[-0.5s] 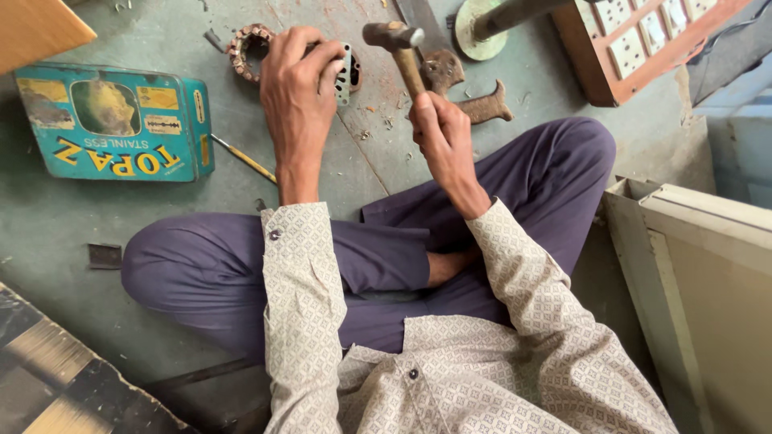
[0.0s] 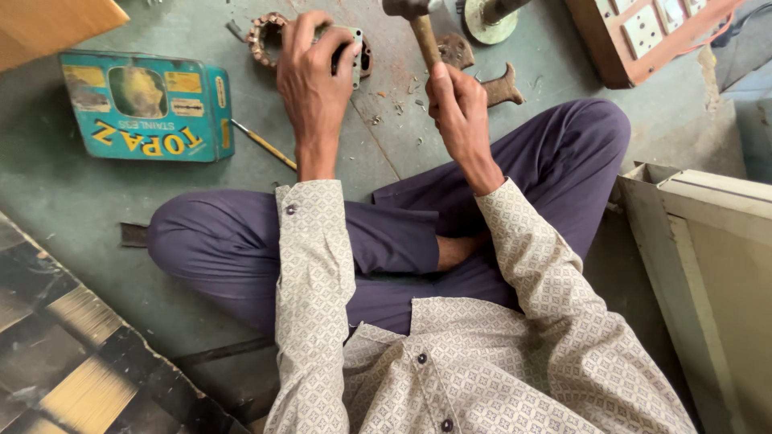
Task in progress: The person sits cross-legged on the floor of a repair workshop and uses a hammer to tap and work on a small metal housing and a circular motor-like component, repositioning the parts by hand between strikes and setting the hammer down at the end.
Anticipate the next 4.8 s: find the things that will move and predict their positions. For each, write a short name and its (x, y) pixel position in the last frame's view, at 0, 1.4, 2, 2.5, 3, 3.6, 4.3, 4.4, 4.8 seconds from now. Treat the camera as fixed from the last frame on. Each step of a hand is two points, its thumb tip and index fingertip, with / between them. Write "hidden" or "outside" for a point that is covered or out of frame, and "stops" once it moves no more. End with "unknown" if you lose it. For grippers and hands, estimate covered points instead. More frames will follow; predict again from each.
wooden-handled hammer: (427, 42) (407, 87) (423, 94) (405, 96) (442, 71) (462, 49) (451, 44) (445, 43) (442, 44)
square slotted metal stator housing: (341, 57) (351, 66) (354, 69) (361, 65) (356, 55) (338, 47) stops
left hand: (358, 48)/(342, 38) (317, 43)/(358, 2) (318, 43)/(346, 15) (320, 36)/(351, 9) (303, 36)/(327, 20) (343, 42)/(339, 19) (281, 57)/(289, 43) (248, 48)/(268, 48) (364, 62)/(308, 41)
right hand: (439, 65)/(438, 100) (413, 115)/(425, 130) (427, 110)/(437, 125) (418, 118)/(432, 130) (433, 95)/(438, 113) (462, 81)/(451, 112) (452, 75)/(444, 106) (446, 75)/(440, 107) (443, 74)/(437, 106)

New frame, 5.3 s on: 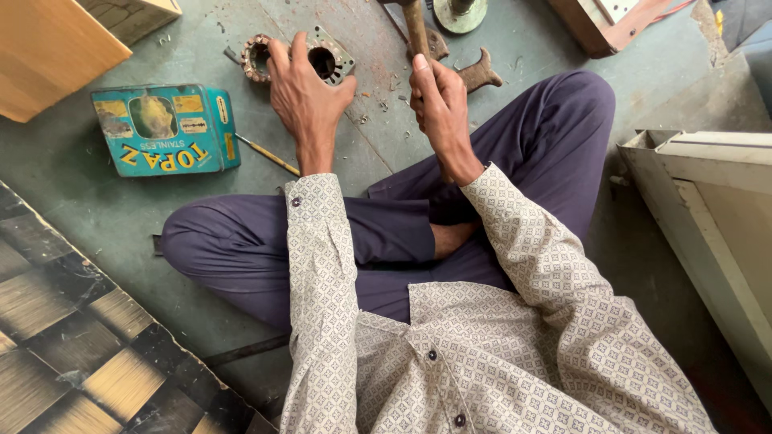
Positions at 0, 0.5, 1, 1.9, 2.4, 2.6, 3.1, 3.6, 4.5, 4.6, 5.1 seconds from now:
wooden-handled hammer: (416, 30) (412, 31) (408, 36) (395, 46) (383, 73) (380, 81) (372, 75) (375, 74) (381, 76) (381, 69) (385, 58)
small metal punch: hidden (287, 46) (323, 54) (330, 53) (335, 58) hidden hidden hidden hidden hidden hidden
left hand: (346, 75)/(302, 37) (295, 57)/(281, 12) (335, 52)/(327, 46) (340, 55)/(336, 49) (344, 60)/(336, 49) (339, 61)/(331, 45) (340, 63)/(329, 52) (339, 63)/(329, 51) (311, 67)/(302, 38) (319, 64)/(310, 38) (341, 57)/(334, 46)
right hand: (422, 59)/(421, 92) (420, 60)/(419, 95) (418, 61)/(416, 98) (407, 71)/(410, 102) (390, 87)/(410, 100) (389, 92)/(412, 103) (383, 94)/(409, 107) (380, 90)/(410, 103) (388, 91)/(412, 102) (390, 87)/(413, 100) (398, 75)/(414, 95)

